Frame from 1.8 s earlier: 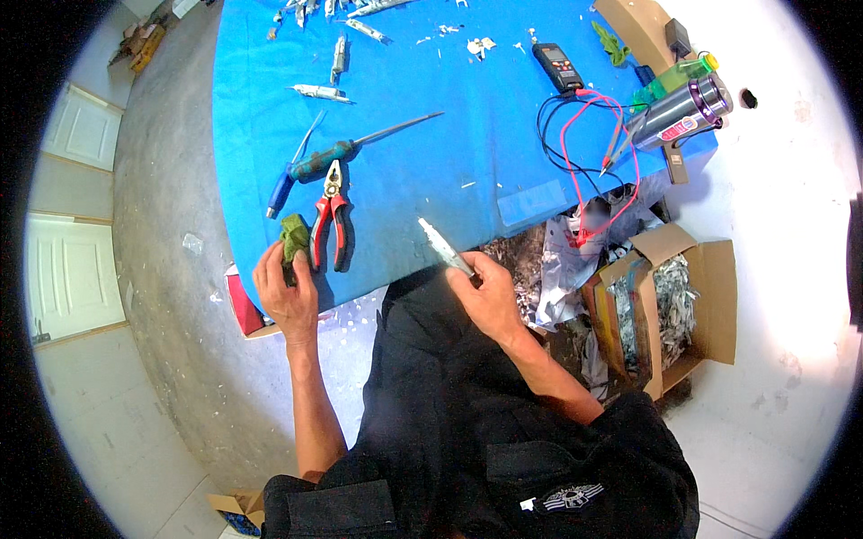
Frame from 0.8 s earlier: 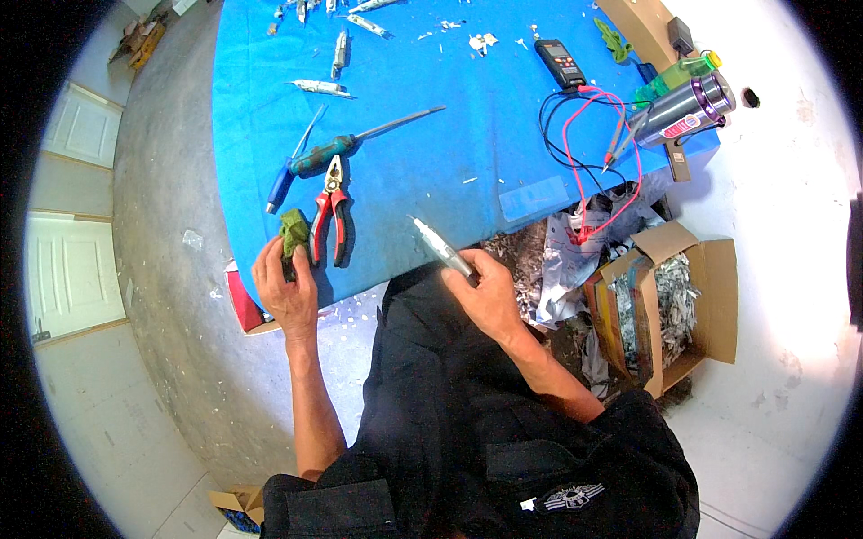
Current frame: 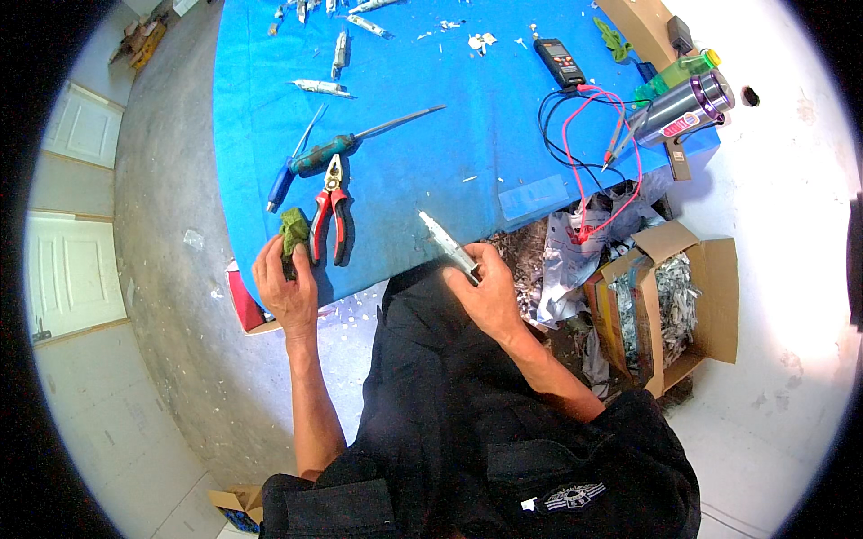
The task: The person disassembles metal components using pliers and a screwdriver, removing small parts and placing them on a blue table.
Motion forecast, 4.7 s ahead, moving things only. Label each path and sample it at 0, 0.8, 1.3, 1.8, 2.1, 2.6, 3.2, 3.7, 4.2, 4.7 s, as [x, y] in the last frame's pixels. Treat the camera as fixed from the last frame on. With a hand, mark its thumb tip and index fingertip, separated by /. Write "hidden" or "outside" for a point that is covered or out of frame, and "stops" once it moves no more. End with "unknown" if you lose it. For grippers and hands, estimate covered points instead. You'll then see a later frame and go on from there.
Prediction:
slim white and metal component: [449, 245] [481, 265] [459, 270] [449, 253] [450, 246] [447, 243] stops
large green-handled screwdriver: [349, 140] [349, 140] [349, 140] [346, 138] [348, 171] [365, 296] [363, 304] [363, 304] [353, 300] [367, 309]
left hand: [297, 250]/[283, 238] [298, 249]/[282, 237] [305, 201]/[291, 180] [329, 154]/[324, 141] [325, 199]/[321, 187] [348, 330]/[338, 301] [338, 338]/[339, 312] [347, 335]/[339, 307] [334, 322]/[328, 307] [348, 338]/[344, 311]
right hand: [451, 269]/[461, 252] [495, 238]/[469, 244] [454, 266]/[441, 255] [453, 262]/[441, 262] [457, 259]/[442, 263] [455, 257]/[448, 275] [452, 257]/[454, 266] stops

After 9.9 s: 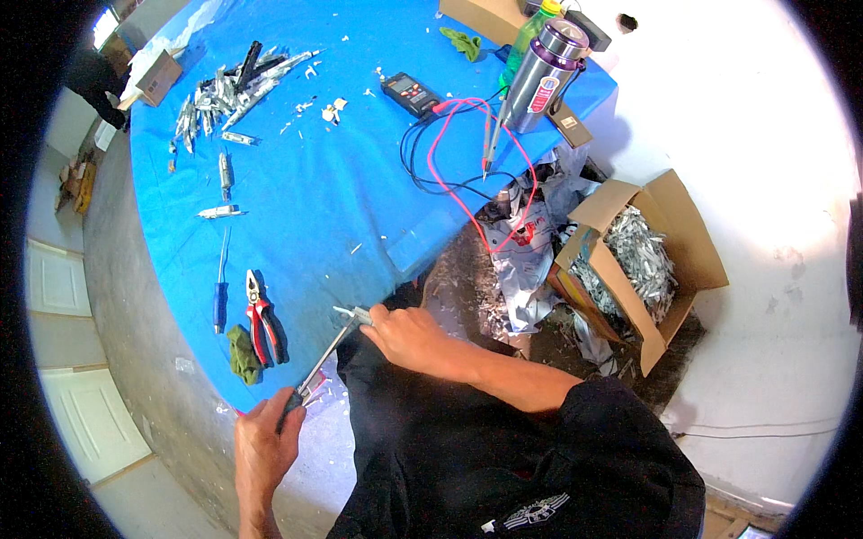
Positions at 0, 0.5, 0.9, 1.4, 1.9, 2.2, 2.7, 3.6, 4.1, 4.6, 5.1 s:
slim white and metal component: [360, 317] [425, 250] [501, 133] [467, 117] [456, 172] [390, 280] [384, 293] stops
large green-handled screwdriver: [302, 388] [281, 406] [314, 374] [326, 360] [324, 365] [329, 371] [326, 380] [325, 376] [327, 376] [330, 375] [322, 371]
black multimeter probe: [495, 137] [495, 137] [494, 149] [456, 145] [463, 128] stops
left hand: [299, 413]/[289, 392] [283, 426]/[270, 407] [310, 399]/[297, 379] [324, 384]/[309, 367] [323, 391]/[309, 372] [328, 400]/[311, 378] [326, 407]/[312, 386] [325, 402]/[312, 380] [327, 402]/[314, 379] [329, 402]/[316, 381] [322, 398]/[308, 376]
right hand: [364, 331]/[385, 324] [419, 259]/[437, 254] [490, 142]/[497, 153] [458, 131]/[468, 147] [455, 193]/[467, 197] [398, 294]/[406, 302] [389, 306]/[402, 311] stops

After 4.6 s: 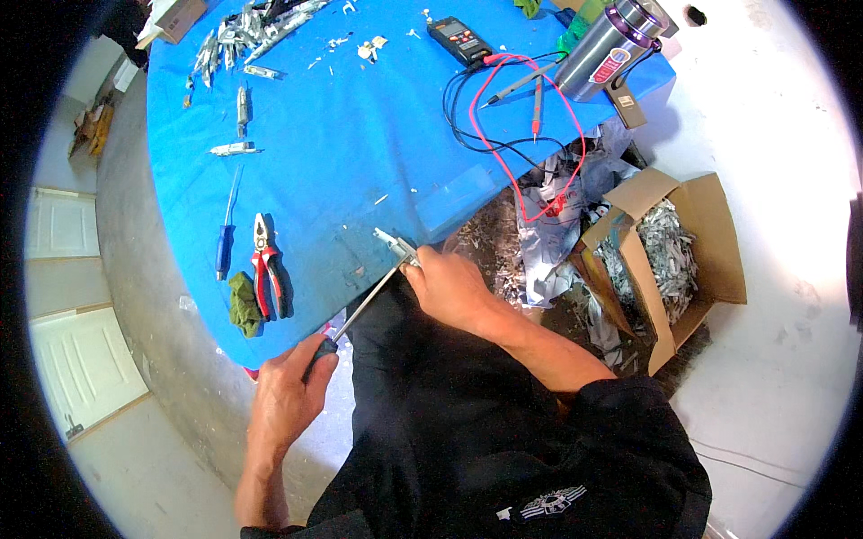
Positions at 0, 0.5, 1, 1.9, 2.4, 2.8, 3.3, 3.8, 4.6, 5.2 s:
slim white and metal component: [403, 249] [403, 253] [402, 252] [404, 250] [406, 251] [407, 247] [426, 254] [432, 253] [422, 259] [415, 259]
large green-handled screwdriver: [337, 336] [329, 331] [330, 332] [337, 335] [360, 326] [371, 316] [357, 338] [372, 366] [370, 357] [321, 337]
left hand: [333, 365]/[322, 342] [326, 362]/[314, 336] [327, 363]/[313, 336] [333, 358]/[325, 340] [359, 345]/[351, 327] [374, 332]/[366, 316] [357, 354]/[350, 339] [375, 382]/[366, 366] [376, 372]/[364, 358] [315, 353]/[306, 341]
right hand: [405, 270]/[426, 271] [406, 271]/[427, 270] [405, 275]/[426, 272] [406, 270]/[427, 266] [402, 268]/[417, 278] [402, 266]/[416, 286] [435, 245]/[414, 262] [442, 250]/[437, 239] [424, 261]/[427, 253] [416, 267]/[420, 252]

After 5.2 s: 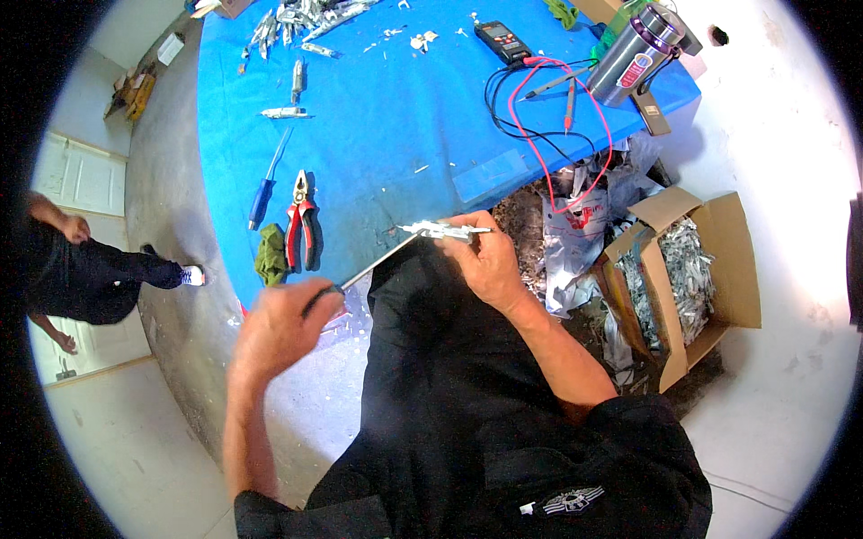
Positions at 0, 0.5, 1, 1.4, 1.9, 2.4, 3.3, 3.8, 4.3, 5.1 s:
slim white and metal component: [445, 230] [446, 225] [450, 214] [453, 214] [453, 211] [453, 211] [431, 250] [433, 261] [426, 279] [431, 290]
large green-handled screwdriver: [344, 286] [329, 241] [375, 298] [387, 299] [375, 285] [359, 277] [349, 221] [325, 211] stops
left hand: [335, 302]/[327, 291] [316, 244]/[308, 249] [372, 317]/[358, 303] [389, 321]/[372, 300] [370, 316]/[358, 290] [346, 303]/[338, 281] [348, 245]/[330, 225] [359, 241]/[338, 220] [419, 301]/[410, 285] [431, 319]/[423, 313]
right hand: [445, 238]/[450, 224] [447, 236]/[450, 215] [457, 217]/[455, 203] [466, 217]/[466, 202] [463, 220]/[469, 207] [465, 221]/[469, 210] [444, 246]/[445, 241] [443, 257]/[442, 253] [428, 292]/[429, 276] [433, 302]/[428, 285]

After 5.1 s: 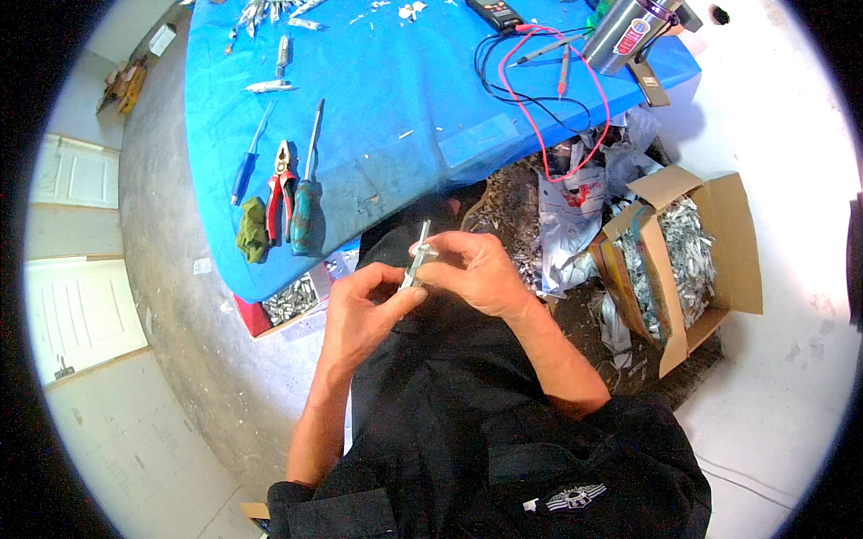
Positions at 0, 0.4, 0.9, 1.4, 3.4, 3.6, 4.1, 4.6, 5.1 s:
slim white and metal component: [417, 261] [423, 284] [426, 282] [424, 280] [475, 242] [461, 232] [462, 230] [446, 262] [430, 283]
small grey casing piece: hidden [431, 274] [433, 270] [436, 268] [274, 229] [424, 197] hidden hidden hidden
left hand: [417, 292]/[409, 287] [421, 303]/[416, 297] [426, 302]/[421, 297] [426, 298]/[422, 291] [271, 235]/[281, 223] [419, 234]/[409, 182] [429, 264]/[412, 225] [418, 294]/[409, 279] [393, 306]/[384, 292]
right hand: [419, 273]/[414, 256] [430, 283]/[416, 264] [432, 281]/[421, 261] [430, 283]/[431, 265] [500, 208]/[487, 212] [483, 203]/[474, 210] [477, 204]/[475, 207] [464, 231]/[466, 230] [456, 247]/[452, 257]

